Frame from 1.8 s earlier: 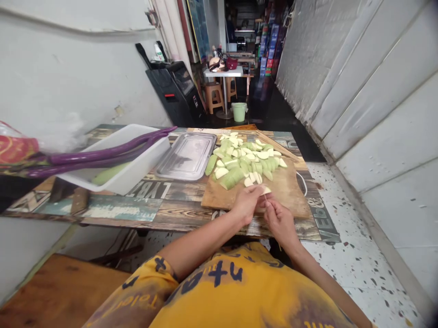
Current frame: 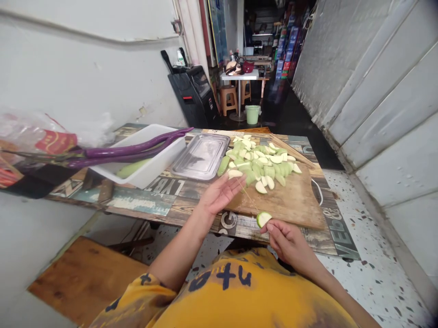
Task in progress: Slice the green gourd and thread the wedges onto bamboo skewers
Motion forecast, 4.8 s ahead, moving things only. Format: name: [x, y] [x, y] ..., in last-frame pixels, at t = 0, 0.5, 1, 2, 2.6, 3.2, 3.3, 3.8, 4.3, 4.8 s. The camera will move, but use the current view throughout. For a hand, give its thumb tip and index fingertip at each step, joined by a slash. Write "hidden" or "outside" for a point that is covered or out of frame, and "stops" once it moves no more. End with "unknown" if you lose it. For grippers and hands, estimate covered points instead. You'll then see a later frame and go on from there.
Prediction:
bamboo skewer: [259, 212] [259, 211] [261, 212] [259, 211] [262, 210] [265, 216] [265, 216] [265, 210] [267, 199] [272, 199]
green gourd wedge: [264, 220] [264, 218] [265, 219] [261, 214] [263, 209] [261, 205] [261, 205] [264, 204] [268, 203] [273, 203]
green gourd wedge: [234, 174] [238, 174] [239, 175] [244, 173] [246, 172] [254, 178] [254, 178] [263, 191] [266, 192] [270, 193]
left hand: [229, 173]/[238, 169] [232, 174]/[239, 169] [234, 175]/[240, 169] [244, 170]/[243, 170] [245, 170]/[244, 170] [252, 175]/[249, 174] [253, 175]/[251, 175] [261, 187]/[258, 188] [241, 183]/[238, 176] [245, 193]/[238, 182]
right hand: [268, 224]/[261, 232] [268, 224]/[260, 230] [269, 224]/[261, 230] [263, 220]/[259, 227] [262, 217]/[260, 223] [264, 210]/[259, 216] [263, 209]/[259, 215] [263, 209]/[258, 216] [269, 209]/[263, 214] [272, 211]/[267, 215]

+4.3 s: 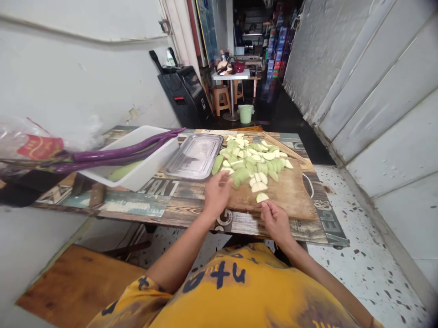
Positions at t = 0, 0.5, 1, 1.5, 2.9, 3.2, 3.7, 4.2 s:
bamboo skewer: [261, 194] [265, 194] [256, 210] [255, 211] [254, 210] [252, 207] [252, 206] [251, 201]
green gourd wedge: [262, 198] [267, 198] [259, 215] [257, 216] [256, 214] [255, 212] [252, 207] [252, 205]
green gourd wedge: [259, 188] [264, 189] [253, 204] [250, 205] [250, 203] [249, 201] [247, 197] [248, 194]
left hand: [235, 180]/[232, 174] [240, 190]/[233, 180] [229, 178]/[235, 175] [229, 176]/[234, 174] [234, 172]/[235, 173] stops
right hand: [262, 204]/[258, 208] [266, 205]/[262, 210] [260, 223]/[256, 230] [260, 224]/[255, 230] [258, 222]/[254, 227] [255, 218]/[252, 225] [254, 211]/[250, 217] [253, 211]/[249, 215]

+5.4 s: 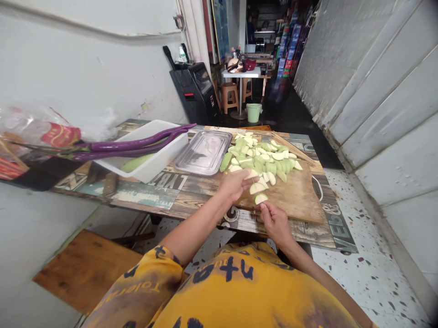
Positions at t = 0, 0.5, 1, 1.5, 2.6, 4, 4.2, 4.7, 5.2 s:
bamboo skewer: [260, 196] [281, 191] [276, 196] [272, 197] [256, 209] [255, 210] [256, 210] [257, 204] [257, 204]
green gourd wedge: [261, 199] [282, 195] [277, 200] [274, 202] [261, 217] [260, 218] [259, 216] [259, 210] [258, 209]
green gourd wedge: [257, 189] [280, 185] [275, 190] [270, 192] [254, 206] [253, 208] [253, 205] [255, 198] [255, 197]
green gourd wedge: [253, 174] [277, 177] [272, 182] [267, 183] [247, 197] [246, 199] [247, 196] [249, 189] [251, 188]
green gourd wedge: hidden hidden hidden [238, 178] [229, 182] [236, 179] [237, 178] [243, 173] [245, 174]
left hand: [253, 172]/[253, 172] [238, 171]/[237, 166] [247, 185]/[239, 177] [242, 186]/[240, 177] [232, 180]/[229, 179] [235, 176]/[237, 175] [237, 174]/[239, 174] [242, 170]/[243, 171] [245, 170]/[245, 170]
right hand: [262, 205]/[257, 210] [281, 202]/[275, 205] [278, 207]/[272, 211] [275, 209]/[270, 213] [264, 223]/[260, 230] [262, 224]/[258, 232] [262, 223]/[257, 230] [261, 215]/[256, 221] [262, 212]/[258, 219]

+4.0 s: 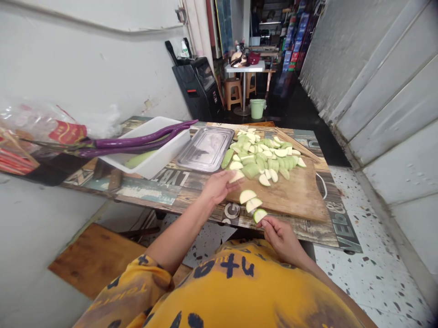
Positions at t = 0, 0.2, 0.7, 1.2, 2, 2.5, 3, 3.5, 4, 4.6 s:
bamboo skewer: [256, 208] [256, 207] [258, 201] [258, 201] [258, 201] [261, 203] [263, 203] [261, 202] stops
green gourd wedge: [260, 215] [260, 214] [260, 207] [259, 206] [260, 208] [263, 212] [265, 210] [264, 210] [263, 207] [265, 205]
green gourd wedge: [253, 205] [254, 203] [256, 195] [256, 194] [256, 196] [259, 199] [261, 199] [260, 199] [259, 196] [261, 194]
green gourd wedge: [247, 196] [247, 193] [250, 186] [252, 185] [252, 187] [255, 190] [256, 190] [256, 189] [255, 187] [256, 185]
green gourd wedge: [237, 176] [238, 175] [244, 170] [246, 171] [247, 173] [249, 175] [251, 176] stops
left hand: [236, 172]/[238, 171] [238, 171]/[240, 171] [243, 167]/[244, 167] [246, 166]/[246, 167] [247, 171]/[248, 169] [249, 172]/[249, 171] [250, 172]/[250, 171] [252, 174]/[251, 174] [245, 171]/[252, 173] [250, 175]/[250, 175]
right hand: [263, 222]/[258, 229] [262, 221]/[258, 227] [261, 212]/[257, 219] [263, 210]/[259, 216] [262, 214]/[257, 218] [265, 216]/[260, 221] [266, 216]/[261, 220] [265, 213]/[260, 219] [265, 212]/[260, 218] [269, 211]/[265, 216]

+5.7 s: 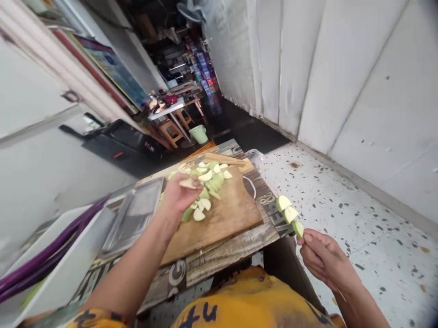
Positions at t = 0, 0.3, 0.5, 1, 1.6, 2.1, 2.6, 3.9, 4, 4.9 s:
bamboo skewer: [295, 223] [312, 208] [317, 202] [294, 208] [225, 224] [204, 243] [200, 251] [201, 247] [201, 247] [196, 244]
green gourd wedge: [298, 229] [314, 213] [319, 207] [297, 214] [230, 231] [209, 250] [205, 259] [206, 255] [206, 255] [201, 251]
green gourd wedge: [291, 215] [309, 201] [314, 197] [291, 202] [223, 220] [201, 239] [197, 249] [198, 245] [197, 244] [194, 241]
green gourd wedge: [283, 203] [303, 193] [310, 188] [286, 191] [216, 213] [193, 232] [187, 242] [189, 237] [189, 237] [186, 234]
green gourd wedge: [188, 183] [228, 147] [244, 132] hidden hidden hidden hidden hidden hidden hidden
green gourd wedge: hidden [178, 231] [178, 231] [178, 231] [191, 217] [188, 211] [195, 210] [198, 207] [198, 207] [200, 202]
right hand: [303, 233]/[299, 244] [320, 216]/[315, 226] [323, 211]/[319, 220] [300, 221]/[297, 228] [230, 242]/[233, 244] [210, 260]/[213, 264] [206, 271]/[211, 276] [206, 267]/[212, 273] [206, 267]/[212, 272] [199, 261]/[205, 265]

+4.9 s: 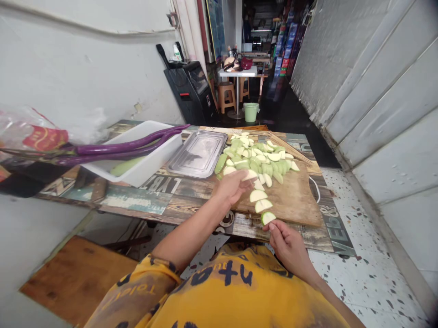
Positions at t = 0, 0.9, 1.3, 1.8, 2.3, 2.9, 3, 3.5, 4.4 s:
bamboo skewer: [265, 210] [261, 202] [260, 201] [259, 202] [259, 200] [258, 197] [257, 199] [245, 190] [203, 162]
green gourd wedge: [268, 218] [264, 209] [263, 208] [261, 207] [261, 205] [260, 203] [259, 204] [248, 196] [207, 164]
green gourd wedge: [264, 206] [260, 198] [259, 197] [258, 196] [258, 195] [257, 193] [255, 194] [243, 186] [201, 160]
green gourd wedge: [258, 196] [255, 189] [255, 187] [254, 187] [254, 186] [254, 184] [252, 185] [238, 178] [194, 158]
green gourd wedge: [250, 175] [251, 173] [250, 173] [250, 174] [250, 175] [250, 175] [248, 176] [232, 170] [185, 155]
left hand: [249, 172]/[248, 171] [249, 170]/[248, 168] [249, 170]/[247, 169] [249, 171]/[249, 170] [249, 172]/[250, 170] [252, 177]/[253, 175] [252, 179]/[251, 177] [237, 173]/[236, 171] [195, 161]/[195, 161]
right hand: [270, 225]/[264, 230] [266, 217]/[261, 221] [264, 216]/[260, 221] [263, 211]/[258, 218] [262, 211]/[257, 216] [261, 210]/[256, 214] [260, 212]/[255, 215] [256, 211]/[253, 208] [251, 212]/[249, 208]

